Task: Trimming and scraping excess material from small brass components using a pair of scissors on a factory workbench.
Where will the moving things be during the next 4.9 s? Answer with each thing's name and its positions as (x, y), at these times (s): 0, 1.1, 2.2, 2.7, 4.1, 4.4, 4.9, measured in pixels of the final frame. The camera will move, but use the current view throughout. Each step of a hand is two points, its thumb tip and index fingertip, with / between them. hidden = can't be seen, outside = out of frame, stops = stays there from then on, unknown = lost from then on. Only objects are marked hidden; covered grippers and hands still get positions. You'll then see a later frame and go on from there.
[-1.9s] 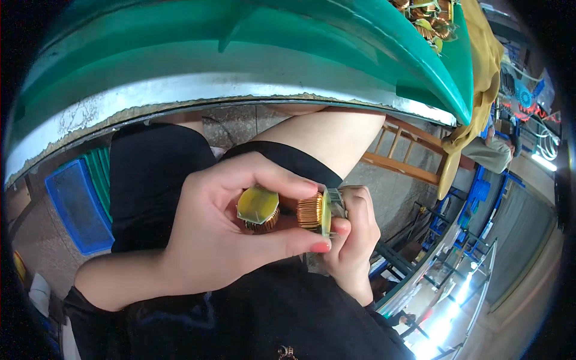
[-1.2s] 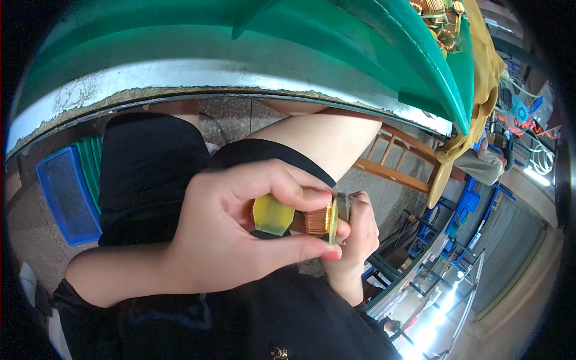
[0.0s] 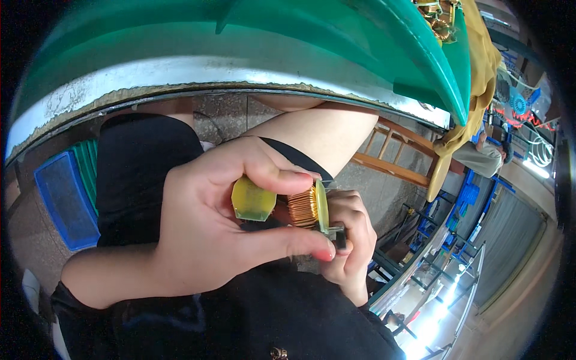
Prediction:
green-handled pliers: (337, 236) (349, 247) (339, 216) (380, 191) (356, 163) (333, 163) (315, 167)
copper coil with yellow base: (308, 207) (315, 238) (314, 241) (337, 218) hidden hidden hidden
copper coil with yellow base: (254, 200) (253, 236) (257, 239) (284, 208) hidden hidden hidden
left hand: (305, 255)/(296, 197) (308, 272)/(301, 229) (308, 274)/(303, 229) (332, 253)/(316, 213) unknown
right hand: (337, 236)/(325, 207) (334, 251)/(323, 220) (327, 225)/(325, 196) (387, 203)/(353, 188) (356, 173)/(330, 168) (328, 174)/(317, 165) (309, 181)/(309, 171)

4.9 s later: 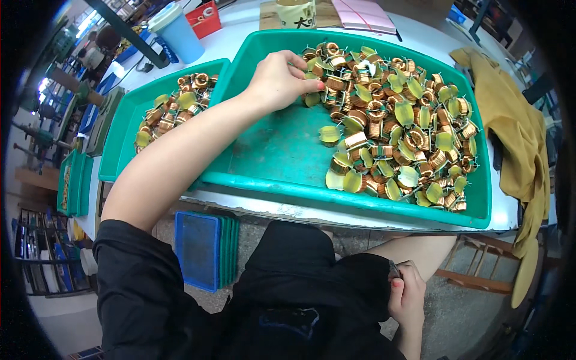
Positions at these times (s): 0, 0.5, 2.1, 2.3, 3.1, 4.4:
green-handled pliers: (394, 271) (414, 279) hidden (387, 278) (386, 276) (393, 278)
copper coil with yellow base: (311, 76) (297, 104) (367, 279) (368, 279) (368, 275) (380, 275)
left hand: (319, 88)/(300, 69) (313, 134)/(299, 78) (357, 298)/(376, 264) (360, 298)/(377, 264) (362, 294)/(378, 262) (376, 283)/(389, 264)
right hand: (389, 278)/(391, 274) (416, 284)/(399, 277) unknown

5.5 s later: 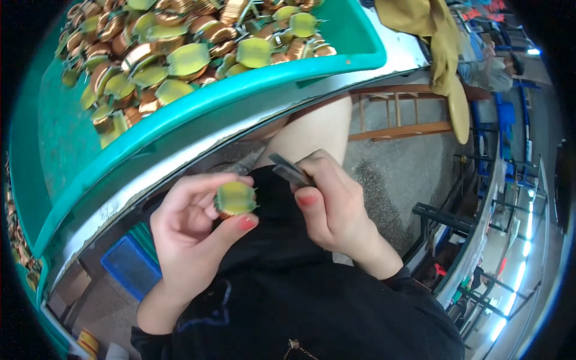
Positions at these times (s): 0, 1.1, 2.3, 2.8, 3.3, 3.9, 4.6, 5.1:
green-handled pliers: (293, 174) (304, 217) (370, 194) (315, 185) (308, 192) (308, 201) (310, 192) (314, 190)
copper coil with yellow base: (235, 199) (260, 217) (256, 217) (258, 216) (263, 218) (265, 229) (274, 216) (267, 217)
left hand: (263, 221)/(243, 167) (271, 248)/(254, 195) (269, 242)/(256, 191) (252, 231)/(275, 196) (260, 229)/(277, 220) (260, 239)/(278, 225) (284, 248)/(258, 210) (281, 250)/(253, 207)
right hand: (285, 197)/(294, 180) (286, 230)/(298, 199) (334, 215)/(322, 200) (313, 201)/(315, 191) (304, 207)/(307, 195) (301, 212)/(310, 200) (301, 205)/(315, 192) (302, 208)/(309, 189)

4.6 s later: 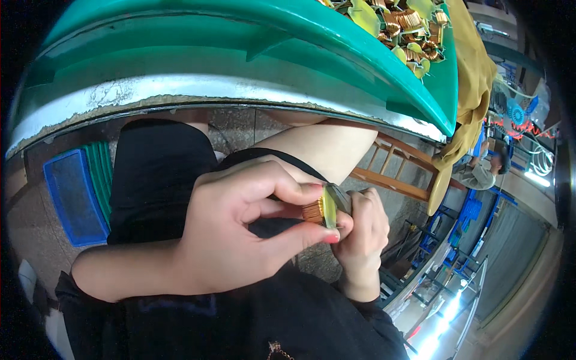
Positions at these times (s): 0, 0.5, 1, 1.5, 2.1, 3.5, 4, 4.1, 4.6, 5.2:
green-handled pliers: (340, 198) (350, 199) (345, 198) (352, 206) (374, 211) (356, 251) (355, 252) (354, 252) (374, 222) (345, 210)
copper coil with yellow base: (321, 209) (326, 207) (324, 210) (329, 218) (330, 209) (338, 233) (337, 235) (336, 235) (349, 246) (333, 227)
left hand: (307, 245)/(314, 196) (316, 247)/(325, 192) (314, 246)/(323, 193) (317, 253)/(327, 201) (319, 252)/(327, 194) (324, 257)/(329, 220) (328, 258)/(328, 225) (327, 257)/(328, 226) (338, 265)/(345, 233) (319, 254)/(331, 220)
right hand: (329, 207)/(341, 200) (338, 211)/(337, 195) (328, 209)/(339, 196) (331, 214)/(339, 196) (360, 222)/(345, 202) (340, 250)/(335, 218) (327, 257)/(336, 226) (326, 257)/(335, 227) (365, 233)/(346, 206) (326, 215)/(330, 196)

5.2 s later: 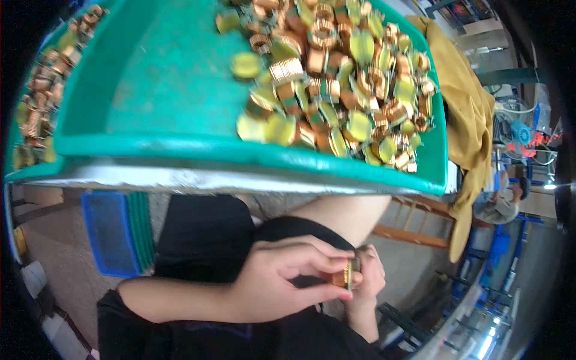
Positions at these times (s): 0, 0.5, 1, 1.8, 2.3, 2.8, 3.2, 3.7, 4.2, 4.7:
green-handled pliers: (356, 265) (378, 256) (338, 241) (319, 236) (335, 242) (379, 272) (377, 269) (367, 266) (345, 267) (342, 269)
copper coil with yellow base: (343, 275) (259, 120) (191, 2) hidden hidden (286, 295) (287, 288) (285, 276) stops
copper coil with yellow base: (228, 22) (228, 22) (228, 22) (227, 20) (262, 185) (344, 297) (334, 287) (326, 277) stops
left hand: (333, 296)/(340, 270) outside (203, 19)/(202, 10) (209, 31)/(218, 12) (186, 135)/(281, 119) (325, 326)/(346, 268) (318, 318)/(345, 259) (317, 309)/(329, 246) (309, 306)/(326, 259) (319, 309)/(328, 268)
right hand: (340, 268)/(346, 255) (384, 262)/(358, 253) (334, 250)/(334, 241) (321, 249)/(323, 239) (332, 255)/(325, 251) (395, 261)/(366, 264) (383, 289)/(356, 261) (348, 284)/(350, 265) (333, 280)/(342, 266) (330, 280)/(339, 269)

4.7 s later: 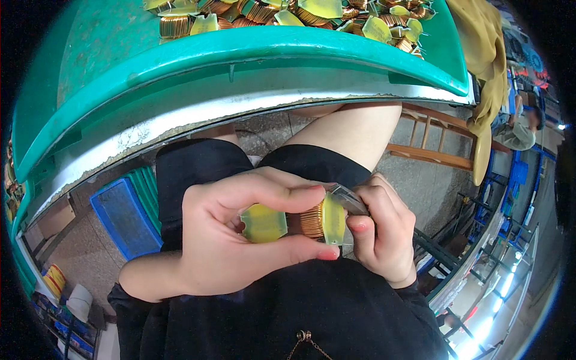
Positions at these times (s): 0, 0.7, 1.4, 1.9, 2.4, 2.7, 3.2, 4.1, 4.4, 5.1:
green-handled pliers: (350, 201) (347, 194) (355, 200) (349, 211) (343, 192) (347, 206) (364, 200) (346, 208) (417, 187) (360, 210)
copper coil with yellow base: (265, 222) (266, 218) (268, 202) (272, 211) (273, 208) (272, 219) (260, 199) (272, 201) (273, 206) (278, 210)
copper coil with yellow base: (324, 219) (323, 208) (324, 211) (327, 223) (322, 203) (324, 213) (311, 189) (326, 194) (323, 208) (339, 229)
left hand: (321, 260)/(321, 204) (321, 244)/(320, 192) (301, 200)/(325, 176) (305, 227)/(332, 196) (323, 236)/(320, 174) (324, 237)/(307, 196) (316, 224)/(292, 173) (323, 237)/(314, 181) (329, 231)/(322, 172) (330, 226)/(337, 203)
right hand: (337, 216)/(346, 200) (337, 204)/(353, 194) (342, 210)/(351, 189) (329, 222)/(343, 195) (325, 206)/(344, 191) (328, 210)/(348, 193) (352, 216)/(353, 193) (336, 225)/(347, 202) (413, 201)/(383, 184) (344, 217)/(353, 193)

